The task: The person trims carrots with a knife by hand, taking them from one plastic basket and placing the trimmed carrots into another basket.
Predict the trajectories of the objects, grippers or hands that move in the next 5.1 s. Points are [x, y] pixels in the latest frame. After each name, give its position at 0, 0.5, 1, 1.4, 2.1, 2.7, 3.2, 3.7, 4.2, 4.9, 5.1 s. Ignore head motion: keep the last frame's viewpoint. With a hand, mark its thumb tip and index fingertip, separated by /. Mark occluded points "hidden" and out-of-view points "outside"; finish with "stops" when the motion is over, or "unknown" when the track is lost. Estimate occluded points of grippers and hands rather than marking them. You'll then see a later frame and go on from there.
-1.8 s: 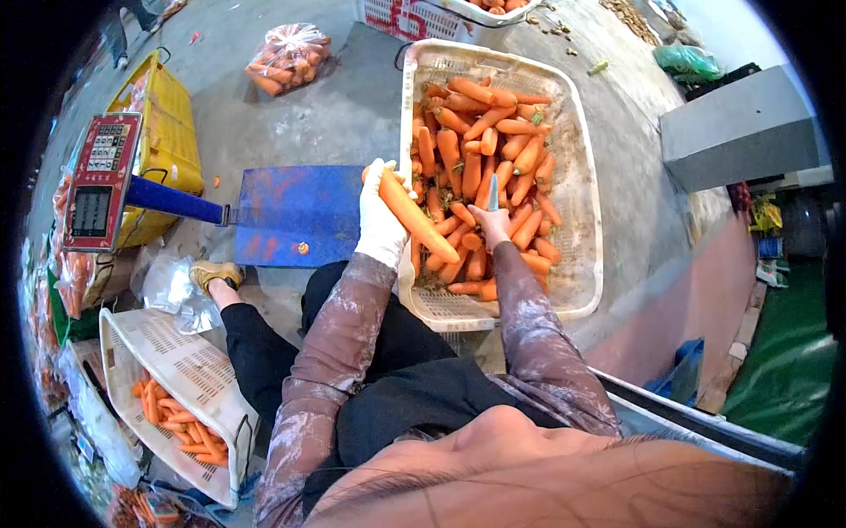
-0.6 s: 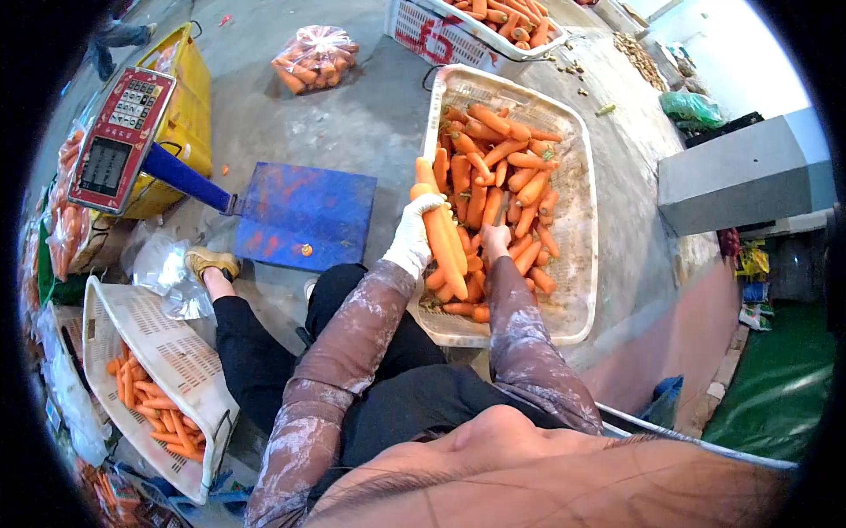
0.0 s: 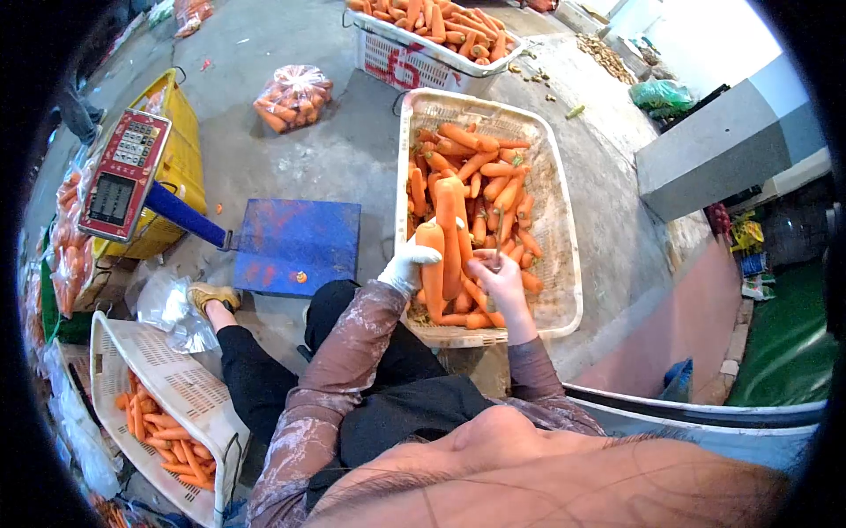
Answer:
small knife: [486, 261] [521, 253] [483, 255] [503, 232] [502, 252] [519, 249] [492, 233] [477, 242] [484, 235] [514, 251] [484, 271]
long carrot: [431, 267] [230, 314] hidden hidden hidden hidden hidden hidden hidden hidden hidden
long carrot: [451, 231] [225, 281] hidden hidden hidden hidden hidden hidden hidden hidden hidden
thick carrot: hidden hidden hidden hidden [437, 232] [446, 260] [429, 252] [438, 259] [452, 252] [382, 261] [199, 337]
carrot: hidden hidden hidden hidden hidden [472, 244] [457, 236] [468, 247] [469, 258] [404, 238] [196, 312]
left hand: [438, 255]/[459, 224] [216, 290]/[224, 256] [132, 348]/[137, 332] [375, 211]/[393, 213] [451, 254]/[445, 227] [463, 282]/[460, 249] [446, 265]/[441, 233] [452, 279]/[450, 250] [457, 275]/[451, 233] [406, 287]/[404, 249] [179, 300]/[202, 268]
right hand: [473, 261]/[479, 256] [511, 282]/[514, 278] [477, 275]/[483, 261] [482, 246]/[483, 249] [490, 259]/[500, 265] [516, 239]/[508, 245] [499, 261]/[509, 256] [494, 257]/[503, 261] [503, 249]/[515, 253] [513, 264]/[521, 265] [492, 293]/[503, 287]

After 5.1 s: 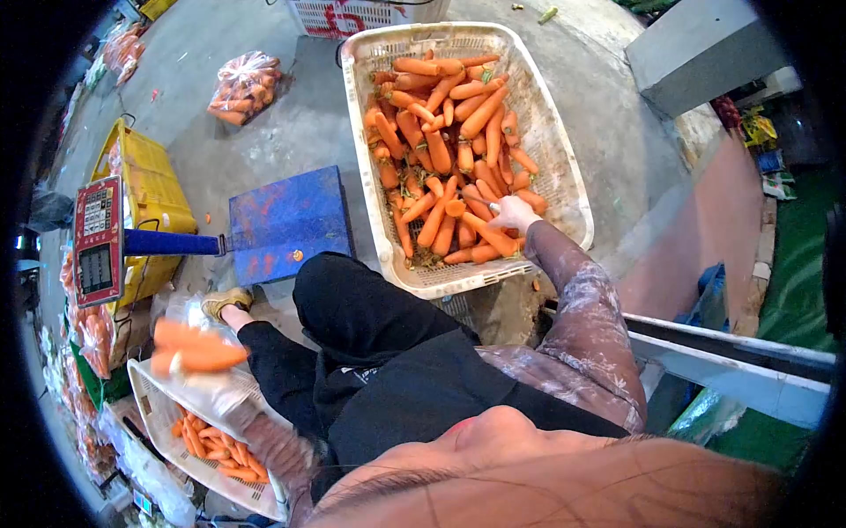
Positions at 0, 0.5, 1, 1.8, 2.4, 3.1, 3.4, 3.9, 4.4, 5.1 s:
small knife: [478, 201] [471, 244] [470, 200] [470, 142] [453, 178] [478, 238] [468, 247] [474, 152] [471, 186] [458, 180]
carrot: hidden [506, 232] [493, 228] [378, 189] [394, 195] [246, 283] hidden hidden hidden hidden
carrot: hidden hidden hidden [400, 185] [421, 197] [222, 306] hidden hidden hidden hidden
long carrot: hidden hidden hidden hidden hidden hidden [492, 204] [457, 192] [377, 212] [402, 202]
left hand: [171, 333]/[181, 295] [176, 342]/[183, 329] [320, 241]/[316, 222] [399, 197]/[396, 163] [415, 207]/[415, 175] [200, 288]/[218, 242] [159, 413]/[158, 394] [428, 208]/[425, 193] [386, 198]/[393, 205] [414, 204]/[414, 196]
right hand: [491, 223]/[503, 213] [508, 243]/[493, 228] [501, 233]/[504, 222] [461, 185]/[458, 198] [482, 178]/[503, 186] [499, 238]/[502, 229] [504, 258]/[492, 239] [467, 206]/[467, 186] [470, 205]/[484, 189] [466, 206]/[476, 192]

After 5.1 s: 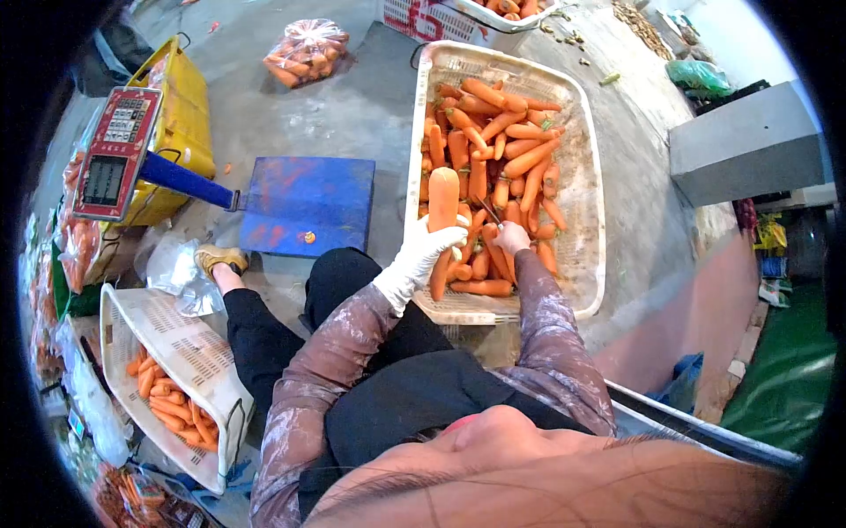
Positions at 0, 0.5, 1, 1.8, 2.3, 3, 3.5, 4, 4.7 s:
small knife: [489, 214] [495, 217] [551, 211] [487, 332] [535, 227] [484, 205] [542, 207] [566, 252] [550, 213]
long carrot: [443, 222] [427, 231] [439, 231] [408, 242] [150, 362] hidden hidden hidden hidden
carrot: hidden hidden [506, 215] [475, 245] [153, 334] hidden hidden hidden hidden
long carrot: hidden hidden hidden hidden hidden hidden [484, 199] [427, 219] [429, 222]
carrot: hidden hidden hidden hidden hidden hidden hidden [484, 240] [452, 206]
left hand: [462, 231]/[461, 222] [410, 193]/[453, 219] [450, 215]/[468, 215] [397, 241]/[443, 220] [157, 329]/[166, 293] [182, 273]/[197, 254] [469, 220]/[468, 212] [410, 192]/[447, 206] [428, 220]/[449, 190]
right hand: [489, 241]/[501, 231] [494, 225]/[499, 224] [507, 228]/[525, 205] [468, 332]/[461, 311] [513, 249]/[512, 251] [454, 221]/[474, 227] [488, 241]/[504, 224] [496, 266]/[503, 246] [533, 238]/[537, 237]

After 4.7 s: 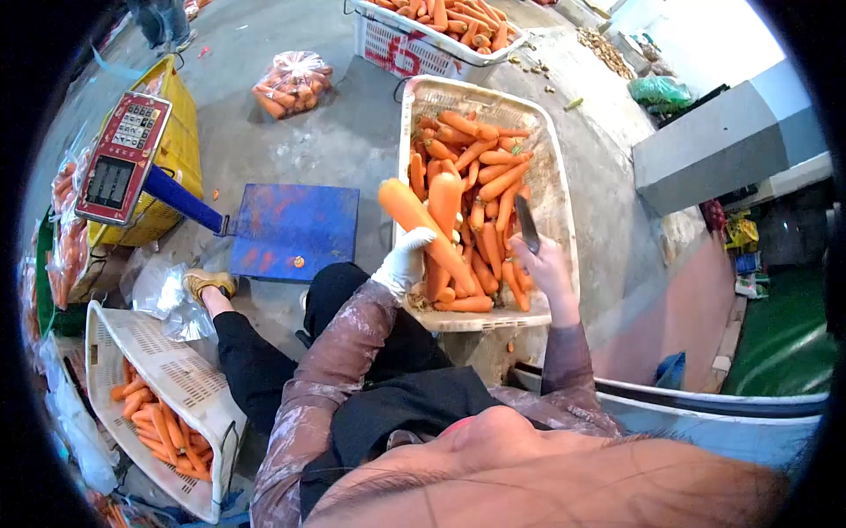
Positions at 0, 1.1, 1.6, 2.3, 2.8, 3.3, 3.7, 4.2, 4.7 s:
small knife: [526, 222] [474, 223] [480, 221] [475, 243] [487, 238] [505, 230] [503, 217] [486, 217] [508, 222]
large thick carrot: hidden [454, 239] [435, 235] [397, 231] [384, 232] [437, 242] [443, 235] [474, 287] [474, 286]
thick carrot: hidden hidden hidden hidden hidden [480, 227] [436, 193] [474, 236] [471, 235]
left hand: [424, 228]/[438, 205] [386, 205]/[402, 209] [450, 251]/[448, 235] [408, 219]/[415, 217] [387, 210]/[393, 212] [441, 222]/[463, 226] [453, 266]/[449, 234] [476, 305]/[484, 276] [470, 297]/[477, 264]
right hand: [513, 244]/[516, 244] [460, 255]/[459, 261] [499, 239]/[515, 243] [483, 257]/[486, 256] [464, 266]/[465, 263] [484, 267]/[485, 263] [512, 231]/[528, 242] [515, 220]/[526, 228] [527, 236]/[538, 241]

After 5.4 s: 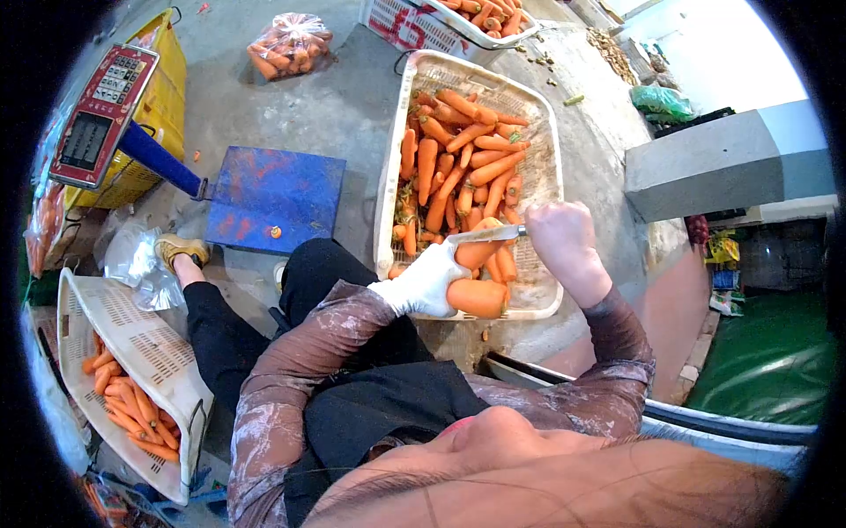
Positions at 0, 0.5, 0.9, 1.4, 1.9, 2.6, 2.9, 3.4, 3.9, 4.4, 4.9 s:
small knife: [486, 235] [489, 249] [548, 203] [456, 238] [446, 222] [460, 217] [467, 214] [485, 208] [469, 224] [497, 231] [479, 237]
large thick carrot: [477, 297] [475, 305] [473, 303] [128, 343] hidden hidden hidden hidden hidden hidden hidden
thick carrot: [478, 246] [483, 250] [481, 251] [127, 312] hidden hidden hidden hidden hidden hidden hidden
large blemished carrot: hidden hidden hidden hidden [437, 255] [407, 191] [426, 208] [446, 233] [423, 256] [440, 261] [468, 249]
thick carrot: hidden hidden hidden hidden hidden [438, 290] [444, 290] [477, 255] [460, 250] [475, 260] [487, 260]
left hand: [464, 296]/[471, 285] [466, 295]/[475, 282] [460, 307]/[468, 288] [126, 308]/[129, 279] [120, 299]/[125, 281] [426, 218]/[415, 179] [428, 226]/[428, 198] [445, 259]/[459, 205] [444, 249]/[448, 229] [452, 271]/[462, 251] [479, 268]/[470, 246]
right hand: [541, 221]/[542, 229] [539, 241]/[542, 244] [580, 212]/[584, 216] [460, 260]/[474, 260] [439, 249]/[442, 251] [453, 285]/[458, 276] [454, 293]/[465, 285] [485, 250]/[492, 253] [493, 217]/[508, 229] [504, 244]/[508, 248] [506, 243]/[513, 249]

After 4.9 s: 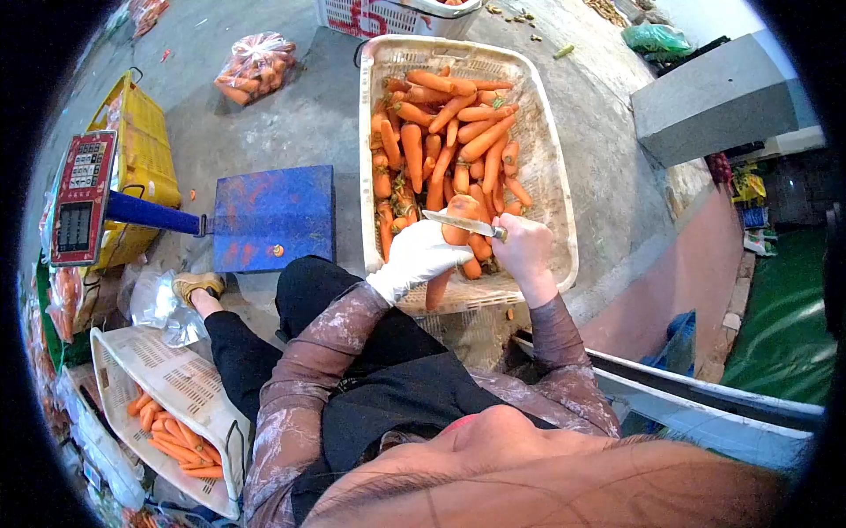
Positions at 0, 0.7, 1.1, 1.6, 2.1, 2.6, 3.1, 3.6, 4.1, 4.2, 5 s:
small knife: [463, 223] [467, 211] [440, 227] hidden hidden hidden hidden [498, 177] [496, 216] [528, 194] [471, 292]
large blemished carrot: [453, 238] [299, 256] [145, 430] hidden hidden hidden hidden hidden hidden hidden hidden
thick carrot: [478, 246] [309, 201] hidden hidden hidden hidden hidden hidden hidden hidden hidden
carrot with green stub: hidden hidden hidden hidden hidden hidden hidden [453, 199] [403, 213] [400, 214] [350, 198]
long carrot: hidden hidden hidden hidden hidden hidden hidden hidden [458, 235] [461, 223] [396, 205]
left hand: [467, 257]/[457, 233] [295, 247]/[310, 208] [151, 403]/[155, 393] [184, 356]/[189, 349] [195, 349]/[203, 341] [204, 350]/[210, 342] [206, 325]/[214, 325] [301, 241]/[303, 222] [419, 230]/[429, 205] [411, 224]/[422, 196] [359, 197]/[394, 172]
right hand: [494, 224]/[503, 230] [475, 237]/[485, 241] [445, 245]/[456, 243] [426, 234]/[435, 229] [435, 237]/[448, 235] [418, 222]/[422, 220] [426, 225]/[427, 220] [460, 208]/[473, 185] [472, 215]/[475, 202] [478, 223]/[478, 205] [465, 291]/[463, 273]

